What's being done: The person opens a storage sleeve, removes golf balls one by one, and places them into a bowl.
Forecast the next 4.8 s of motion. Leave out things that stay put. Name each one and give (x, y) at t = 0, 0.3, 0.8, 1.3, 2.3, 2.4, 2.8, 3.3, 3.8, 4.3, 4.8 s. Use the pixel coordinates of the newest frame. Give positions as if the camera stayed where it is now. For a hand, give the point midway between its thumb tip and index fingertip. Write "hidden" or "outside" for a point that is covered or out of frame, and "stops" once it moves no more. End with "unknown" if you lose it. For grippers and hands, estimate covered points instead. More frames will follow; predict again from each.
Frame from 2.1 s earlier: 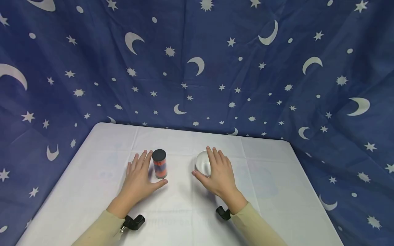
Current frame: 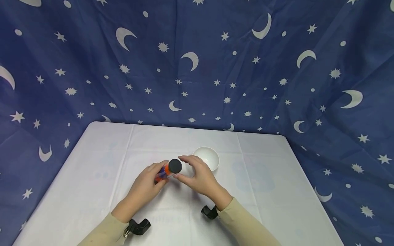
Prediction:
clear plastic storage sleeve: (165, 173) (165, 171) (164, 173) (169, 176) (167, 174) (167, 174) (168, 174) (167, 174) (164, 170) (162, 170) (157, 169)
black round cap: (175, 166) (178, 167) (180, 172) (185, 173) (183, 175) (183, 175) (184, 176) (185, 174) (191, 166) (191, 169) (185, 180)
orange golf ball: (169, 169) (170, 169) (172, 172) (178, 174) (175, 175) (175, 175) (176, 176) (175, 174) (170, 170) (167, 169) (162, 166)
blue golf ball: (163, 174) (164, 172) (164, 173) (169, 176) (167, 174) (167, 174) (168, 174) (166, 174) (161, 170) (159, 169) (154, 168)
left hand: (168, 171) (167, 170) (166, 171) (173, 174) (170, 174) (170, 174) (170, 174) (169, 174) (165, 170) (163, 169) (158, 169)
right hand: (176, 167) (177, 168) (178, 173) (183, 175) (180, 178) (181, 178) (182, 179) (183, 177) (189, 166) (190, 169) (184, 182)

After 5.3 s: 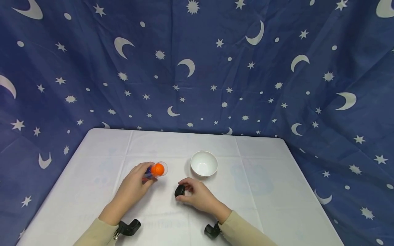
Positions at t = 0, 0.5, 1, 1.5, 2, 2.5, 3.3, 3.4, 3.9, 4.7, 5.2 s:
clear plastic storage sleeve: (153, 172) (155, 173) (155, 174) (159, 179) (161, 180) (163, 178) stops
orange golf ball: (158, 169) (160, 171) (160, 172) (166, 179) (168, 180) (169, 177) (171, 176) stops
blue golf ball: (150, 172) (151, 173) (151, 174) (156, 179) (158, 180) (159, 178) stops
left hand: (155, 172) (156, 172) (157, 174) (161, 179) (162, 179) (164, 178) (164, 175) (163, 175) (161, 176) stops
right hand: (176, 192) (177, 196) (179, 184) (181, 177) (175, 179) stops

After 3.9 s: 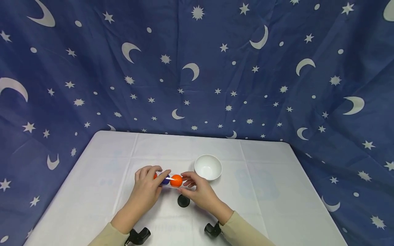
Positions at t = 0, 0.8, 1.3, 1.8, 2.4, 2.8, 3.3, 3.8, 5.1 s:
orange golf ball: (176, 180) (176, 181) (177, 182) (178, 180) (182, 180) (187, 177) (205, 163) (203, 167) (204, 168)
right hand: (179, 182) (179, 182) (178, 182) (178, 181) (179, 181) (185, 177) (201, 164) (201, 166) (192, 175)

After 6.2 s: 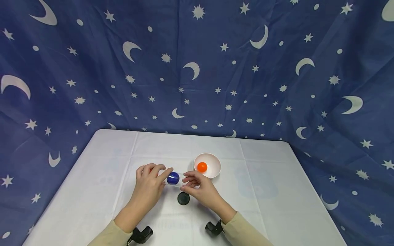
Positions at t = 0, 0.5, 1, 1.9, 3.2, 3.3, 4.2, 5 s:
blue golf ball: (173, 178) (182, 180) (183, 180) (193, 173) (205, 158) (204, 158) (204, 164) (203, 170)
right hand: (182, 181) (181, 181) (181, 180) (192, 174) (203, 157) (203, 158) (201, 158) (196, 172)

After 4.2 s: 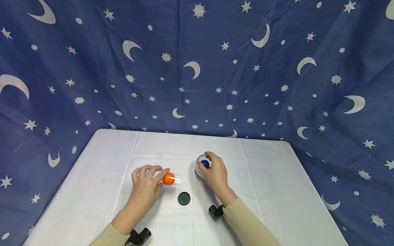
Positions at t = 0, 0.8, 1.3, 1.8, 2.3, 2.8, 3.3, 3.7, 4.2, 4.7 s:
orange golf ball: (169, 178) (170, 178) (172, 181) (173, 182) (173, 181) (173, 181) (184, 183) (188, 180) (202, 163) (204, 161)
right hand: (201, 158) (197, 173) (189, 182) (184, 184) (184, 184) (183, 184) (183, 183) (187, 180) (199, 164) (202, 160)

